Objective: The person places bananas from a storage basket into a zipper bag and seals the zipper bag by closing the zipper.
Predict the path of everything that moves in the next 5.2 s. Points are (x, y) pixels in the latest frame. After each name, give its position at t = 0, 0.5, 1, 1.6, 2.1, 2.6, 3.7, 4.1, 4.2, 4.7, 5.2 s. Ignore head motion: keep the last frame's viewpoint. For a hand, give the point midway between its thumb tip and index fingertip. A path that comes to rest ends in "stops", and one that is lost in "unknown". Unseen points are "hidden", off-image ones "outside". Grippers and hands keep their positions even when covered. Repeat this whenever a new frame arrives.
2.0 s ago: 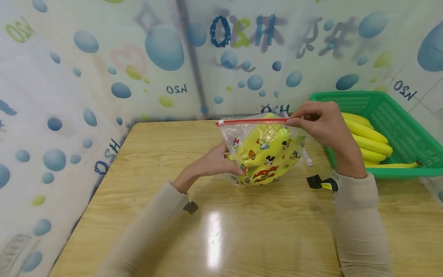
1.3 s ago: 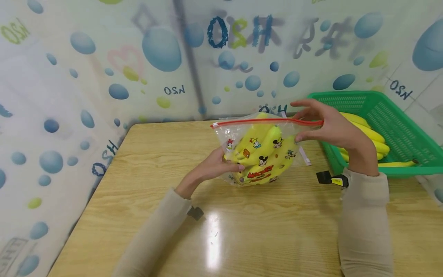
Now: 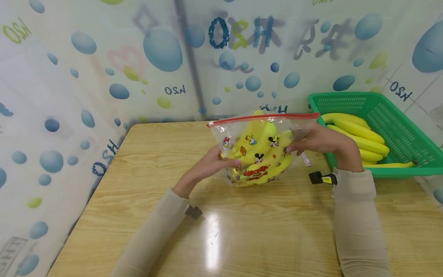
cartoon-printed red-zipper bag of bananas: (258, 151) (229, 135) (200, 136) (174, 137) (169, 142) (166, 142) stops
left hand: (237, 152) (205, 132) (177, 129) (151, 133) (145, 135) (139, 134) (127, 124) (151, 113) (161, 113) (218, 134) (265, 141)
right hand: (279, 144) (250, 129) (223, 142) (190, 149) (183, 154) (179, 159) (196, 140) (225, 124) (237, 120) (294, 109) (328, 106)

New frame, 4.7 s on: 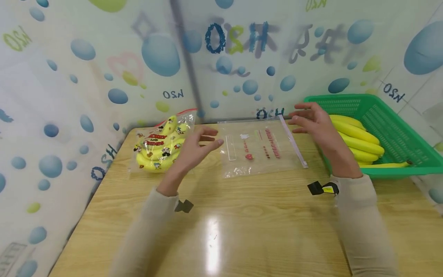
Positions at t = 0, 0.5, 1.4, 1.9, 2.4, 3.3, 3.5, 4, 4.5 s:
clear pink-zipper bag: (260, 147) (260, 147) (262, 145) (257, 147) (255, 146) (244, 146) (240, 148) (244, 145) (248, 146)
left hand: (216, 136) (262, 142) (293, 147) (288, 150) (282, 149) (269, 151) (263, 151) (247, 146) (244, 147)
right hand: (290, 111) (323, 108) (332, 108) (331, 107) (325, 109) (273, 131) (270, 134) (262, 145) (255, 147)

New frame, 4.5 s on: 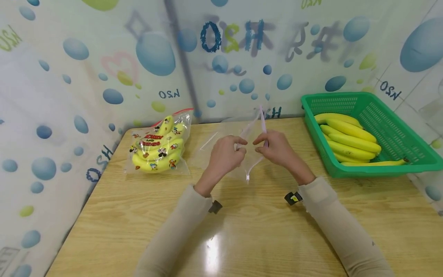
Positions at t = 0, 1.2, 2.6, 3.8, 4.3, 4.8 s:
yellow banana bunch: (351, 132) (351, 132) (351, 132) hidden (355, 122) (363, 123)
left hand: (241, 147) (229, 140) (229, 133) stops
right hand: (252, 146) (255, 148) (281, 125) unknown

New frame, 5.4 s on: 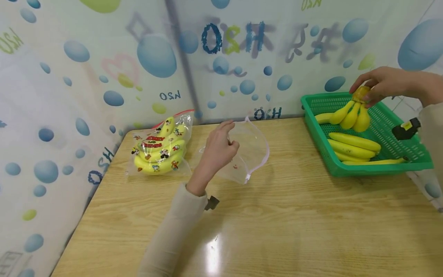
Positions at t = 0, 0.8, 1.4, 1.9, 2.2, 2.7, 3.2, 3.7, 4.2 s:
clear pink-zipper bag: (241, 152) (241, 152) (239, 156) (238, 156) (238, 157) (241, 160) stops
yellow banana bunch: (353, 113) (306, 110) (271, 134) (266, 142) (262, 145) (254, 145) (249, 144) (244, 143) (243, 142)
right hand: (354, 95) (313, 90) (291, 114) (285, 127) (275, 132) (261, 136) (250, 141) (245, 142) (239, 146)

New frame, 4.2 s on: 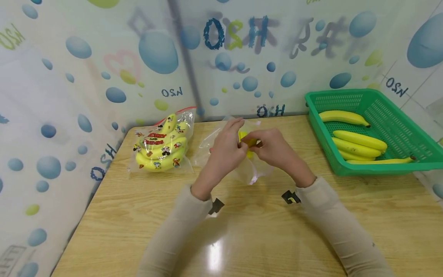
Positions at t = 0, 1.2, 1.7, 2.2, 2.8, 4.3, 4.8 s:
clear pink-zipper bag: (244, 161) (234, 155) (234, 156) (231, 153) (238, 148) stops
yellow banana bunch: (244, 141) (223, 140) (220, 143) (216, 145) (229, 156) stops
left hand: (239, 132) (246, 135) (247, 134) (244, 131) (228, 122) stops

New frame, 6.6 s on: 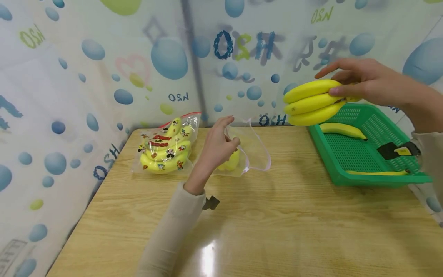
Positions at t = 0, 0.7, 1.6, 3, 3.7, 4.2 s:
clear pink-zipper bag: (242, 150) (241, 151) (237, 153) (240, 155) (239, 155) (236, 158)
yellow banana bunch: (316, 102) (277, 124) (255, 143) (249, 146) (244, 145) (238, 144)
right hand: (320, 86) (286, 110) (259, 133) (251, 138) (244, 137) (233, 145)

